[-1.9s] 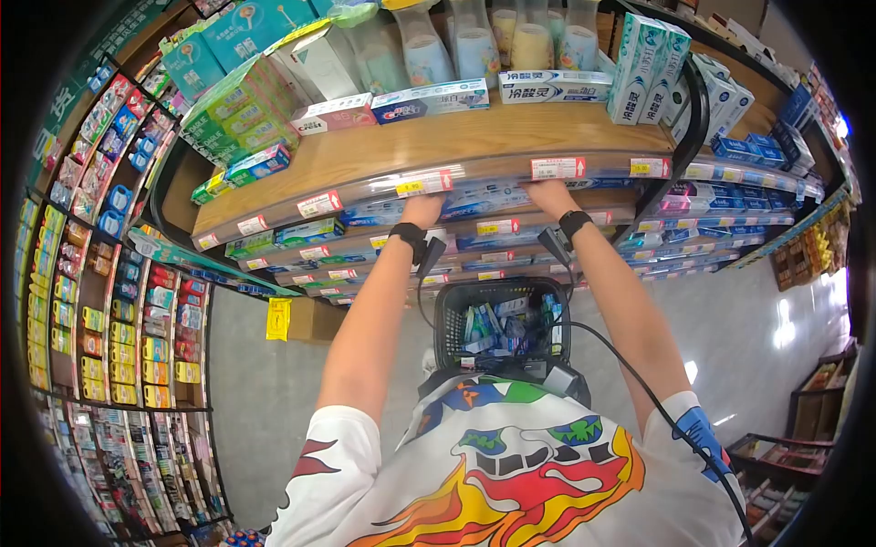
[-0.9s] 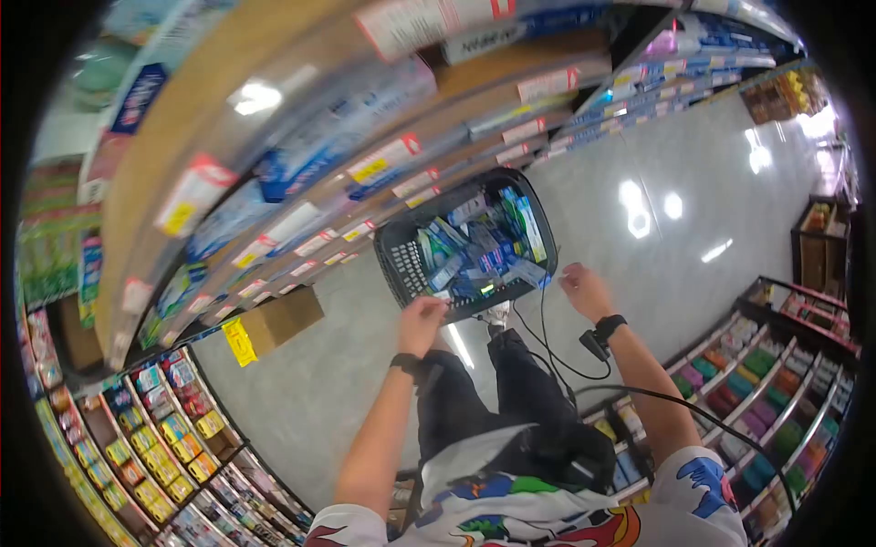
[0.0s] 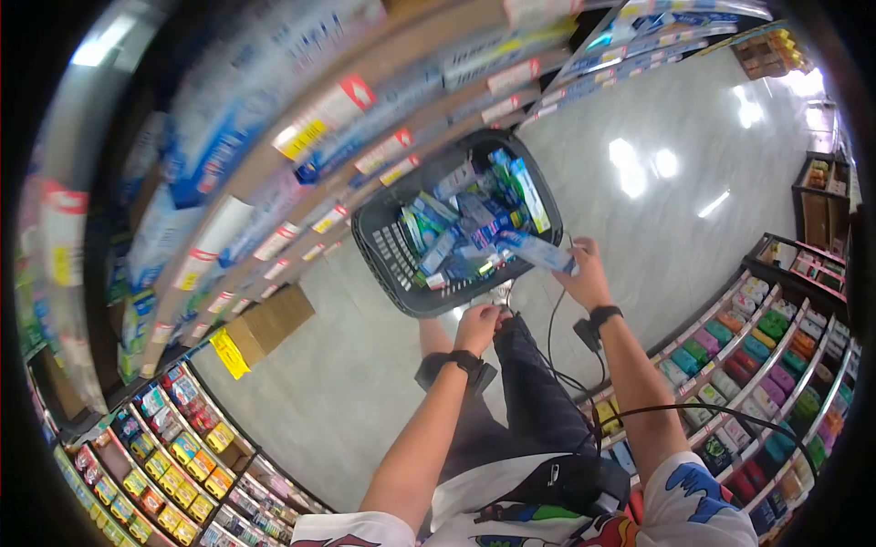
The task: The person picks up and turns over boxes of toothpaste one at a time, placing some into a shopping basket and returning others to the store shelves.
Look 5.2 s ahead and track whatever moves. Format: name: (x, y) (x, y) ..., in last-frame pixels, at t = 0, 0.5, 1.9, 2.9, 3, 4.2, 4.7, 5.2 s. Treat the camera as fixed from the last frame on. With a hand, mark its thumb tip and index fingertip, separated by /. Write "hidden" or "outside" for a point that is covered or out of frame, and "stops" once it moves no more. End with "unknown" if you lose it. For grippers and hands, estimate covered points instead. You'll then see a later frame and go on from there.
blue and white Crest toothpaste box: (537, 252) (533, 398) (400, 454) (363, 141) (363, 148) hidden hidden hidden
green and blue Darlie toothpaste box with yellow edge: (530, 196) (530, 196) (530, 196) (530, 196) (530, 196) (530, 196) (528, 192) (592, 314)
left hand: (497, 307)/(500, 310) (430, 378)/(440, 361) (311, 462)/(331, 434) (326, 193)/(296, 172) (317, 200)/(294, 185) (519, 249)/(513, 242) (548, 216)/(536, 217) (553, 343)/(535, 322)
right hand: (559, 273)/(567, 255) (615, 426)/(631, 388) (533, 465)/(537, 411) (414, 128)/(436, 70) (433, 144)/(444, 89) (614, 239)/(608, 233) (599, 264)/(598, 258) (626, 308)/(621, 255)

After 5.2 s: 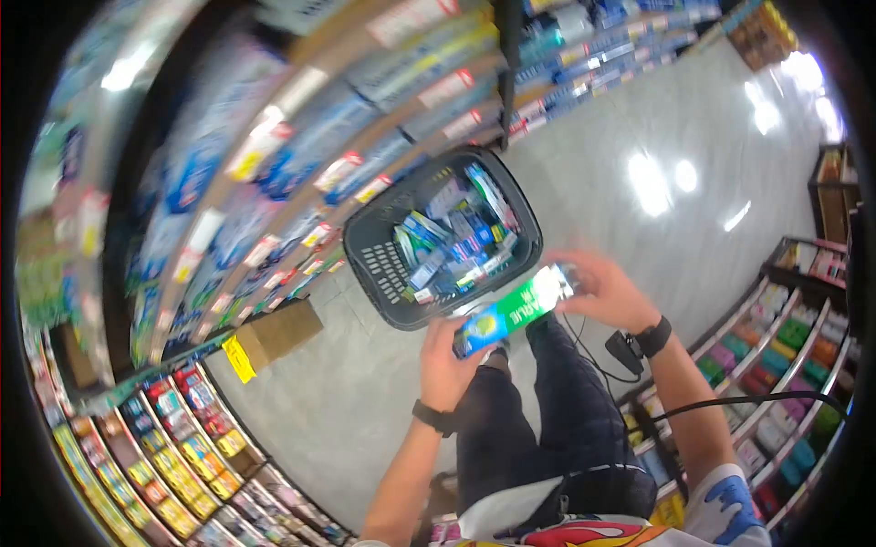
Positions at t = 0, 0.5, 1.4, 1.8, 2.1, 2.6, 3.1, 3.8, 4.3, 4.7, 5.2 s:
green and blue Darlie toothpaste box with yellow edge: (515, 310) outside (271, 517) (224, 468) (154, 374) (136, 321) (138, 310) stops
green, blue and pink Darlie toothpaste box: (493, 197) (493, 197) (493, 197) (493, 197) (493, 197) (493, 197) (493, 197) (488, 195) (485, 206) (396, 355) (309, 524)
left hand: (489, 345)/(464, 321) outside (237, 526)/(243, 496) (218, 490)/(215, 458) (168, 393)/(157, 388) (138, 351)/(132, 339) (171, 373)/(178, 370) (435, 291)/(438, 293) (452, 289)/(457, 292) (322, 359)/(332, 337) (266, 546)/(234, 525)
right hand: (560, 306)/(550, 248) outside outside (245, 490)/(199, 432) (152, 383)/(137, 356) (133, 312)/(130, 291) (204, 344)/(200, 316) (490, 240)/(505, 229) (484, 237)/(495, 230) (399, 386)/(400, 361) outside

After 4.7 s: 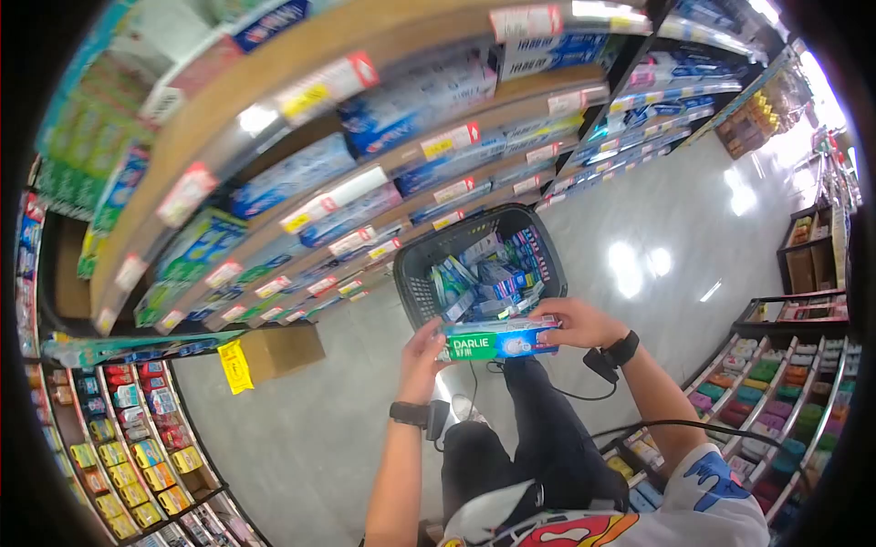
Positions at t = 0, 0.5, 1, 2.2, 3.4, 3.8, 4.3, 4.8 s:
green, blue and pink Darlie toothpaste box: (498, 341) outside outside outside (406, 394) (465, 460) (447, 502) (479, 503)
left hand: (440, 335)/(442, 321) outside/(323, 521) outside/(305, 546) outside/(310, 533) (355, 425)/(338, 390) (375, 456)/(343, 408) (371, 472)/(330, 427) (398, 487)/(359, 445)
right hand: (540, 339)/(532, 326) outside/(515, 536) outside outside/(482, 523) (555, 311)/(518, 251) (598, 349)/(563, 277) (586, 374)/(556, 304) (593, 386)/(560, 326)

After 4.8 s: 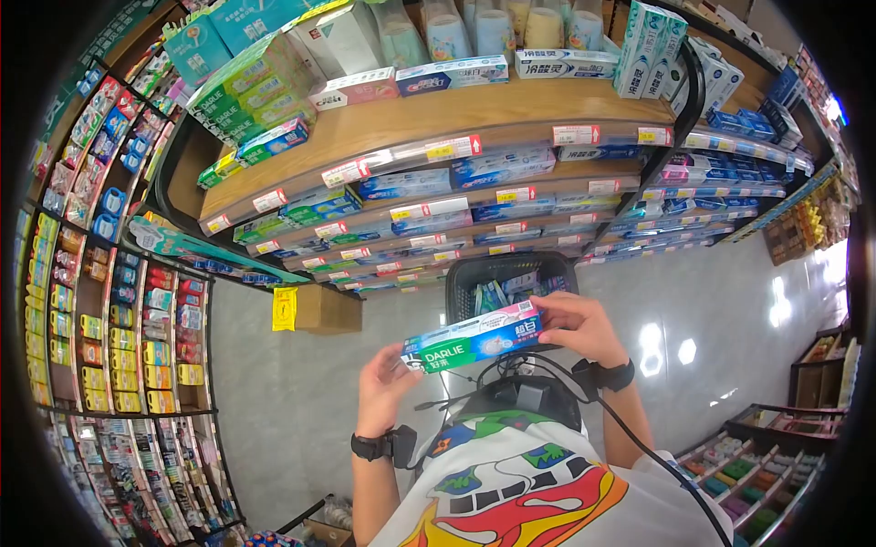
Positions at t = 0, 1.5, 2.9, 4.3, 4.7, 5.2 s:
green, blue and pink Darlie toothpaste box: (472, 339) (441, 370) (443, 380) (434, 377) (431, 383) (423, 389)
left hand: (419, 376)/(407, 346) (386, 403)/(378, 381) (387, 401)/(389, 386) (378, 404)/(374, 386) (374, 412)/(370, 394) (369, 419)/(366, 403)
right hand: (543, 341)/(532, 302) (502, 372)/(490, 332) (502, 378)/(495, 344) (488, 373)/(475, 339) (485, 379)/(471, 344) (473, 385)/(459, 352)

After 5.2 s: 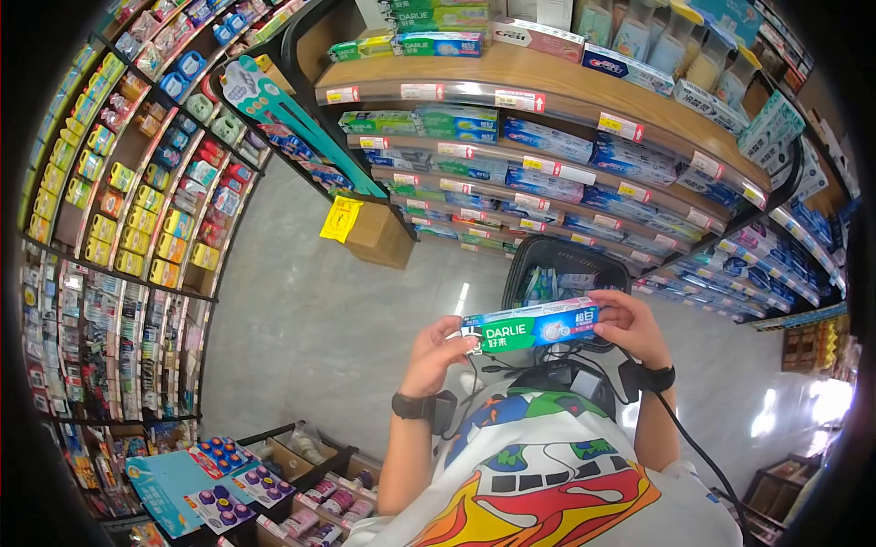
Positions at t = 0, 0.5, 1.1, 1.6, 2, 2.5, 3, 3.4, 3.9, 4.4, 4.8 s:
green, blue and pink Darlie toothpaste box: (531, 327) (495, 331) (483, 334) (565, 319) (548, 179) (439, 66) (433, 56) stops
blue and pink Crest toothpaste box: hidden hidden hidden hidden hidden hidden hidden hidden (614, 282) (577, 302) (578, 298)
left hand: (473, 340)/(467, 323) (430, 348)/(427, 335) (429, 335)/(428, 320) (519, 309)/(514, 287) (494, 187)/(477, 148) (393, 76)/(379, 56) (393, 61)/(387, 51) (458, 152)/(457, 155) (559, 301)/(561, 301) (562, 315)/(565, 315) (562, 288)/(562, 294)
right hand: (596, 331)/(591, 297) (560, 338)/(553, 303) (540, 361)/(542, 325) (619, 358)/(629, 323) (634, 204)/(635, 166) (472, 75)/(494, 49) (446, 63)/(472, 44) (640, 222)/(638, 229) (625, 323)/(627, 323) (573, 309)/(584, 310) (600, 318)/(606, 312)

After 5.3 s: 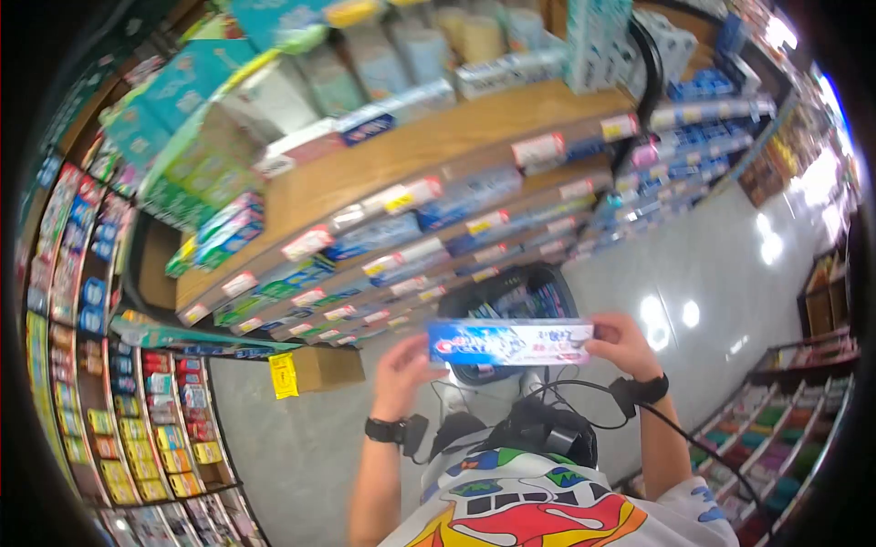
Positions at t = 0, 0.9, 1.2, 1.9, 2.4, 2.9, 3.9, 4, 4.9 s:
blue and pink Crest toothpaste box: (511, 342) (475, 224) (469, 196) (476, 194) (476, 194) (476, 194) (476, 194) (476, 194) hidden
blue and pink Crest toothpaste box: hidden hidden hidden hidden (527, 312) (526, 316) (512, 225) (496, 209) (472, 197)
left hand: (423, 356)/(428, 336) (438, 269)/(423, 242) (440, 228)/(416, 205) (461, 312)/(455, 300) (516, 340)/(515, 340) (521, 331)/(520, 328) (460, 252)/(443, 229) (448, 237)/(425, 218) (419, 203)/(411, 199)
right hand: (586, 349)/(580, 325) (529, 230)/(531, 193) (519, 193)/(519, 164) (586, 287)/(586, 277) (552, 339)/(559, 332) (532, 326)/(540, 322) (575, 237)/(575, 201) (556, 210)/(554, 182) (514, 173)/(511, 163)

